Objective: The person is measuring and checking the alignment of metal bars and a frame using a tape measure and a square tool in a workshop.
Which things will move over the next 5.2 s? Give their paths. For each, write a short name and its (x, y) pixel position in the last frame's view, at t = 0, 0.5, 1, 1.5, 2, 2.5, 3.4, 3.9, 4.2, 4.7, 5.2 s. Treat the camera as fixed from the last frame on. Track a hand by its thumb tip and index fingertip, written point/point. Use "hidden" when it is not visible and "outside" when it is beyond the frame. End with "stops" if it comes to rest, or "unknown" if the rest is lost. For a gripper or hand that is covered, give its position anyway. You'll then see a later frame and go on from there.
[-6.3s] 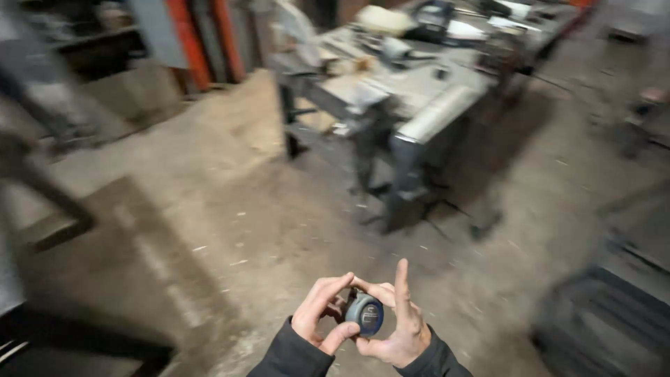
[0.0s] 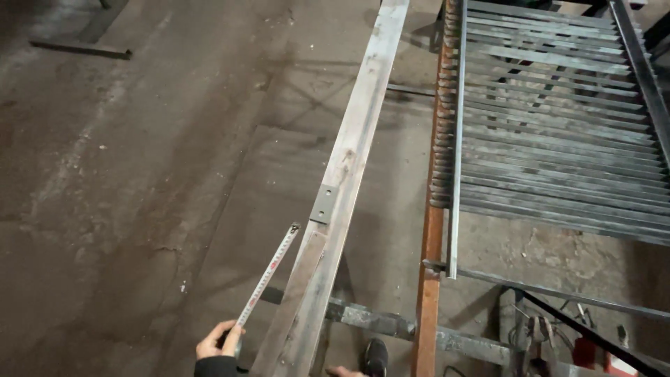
tape measure: (232, 340) (240, 354) (241, 346) (244, 343) (214, 341) (330, 252) (334, 246) (351, 239) (356, 238) (348, 260) (346, 336)
metal try square: (291, 309) (282, 332) outside outside (389, 206) stops
left hand: (239, 327)/(239, 324) (243, 340)/(242, 334) (246, 336)/(247, 330) (249, 333)/(250, 328) (223, 326)/(223, 320) (339, 254)/(335, 253) (340, 249)/(338, 245) (356, 242)/(355, 239) (357, 242)/(357, 241) (350, 261)/(353, 254) (347, 325)/(347, 325)

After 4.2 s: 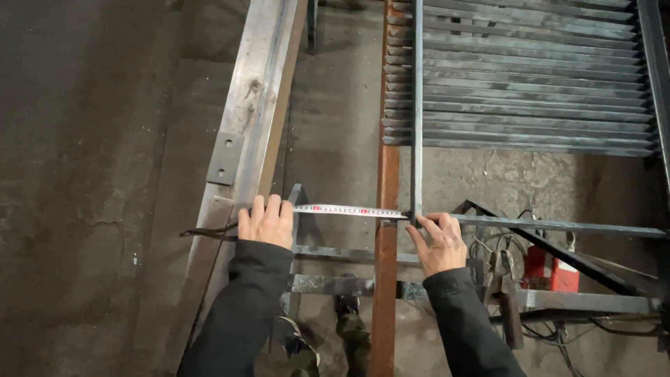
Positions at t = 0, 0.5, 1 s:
tape measure: (281, 210) (265, 243) (271, 329)
left hand: (283, 216)/(283, 213) (268, 245)/(271, 236) (271, 317)/(273, 316)
right hand: (410, 228)/(419, 216) (406, 236)/(410, 218) (397, 277)/(403, 257)

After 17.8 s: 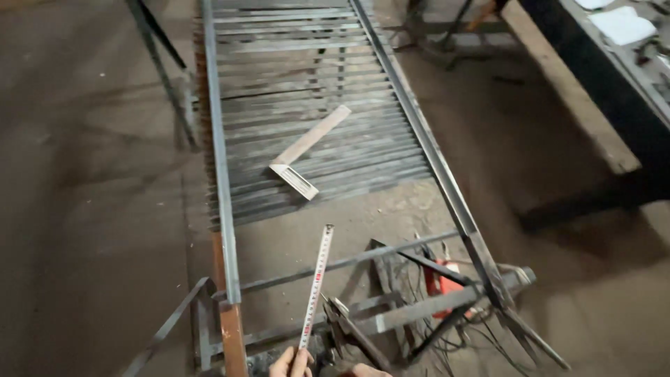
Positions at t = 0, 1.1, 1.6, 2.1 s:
tape measure: (299, 361) outside (162, 376) outside
left hand: (298, 348)/(304, 359) (166, 370)/(175, 368) (168, 363)/(164, 363) (163, 369)/(144, 373)
right hand: (339, 371)/(336, 365) outside unknown

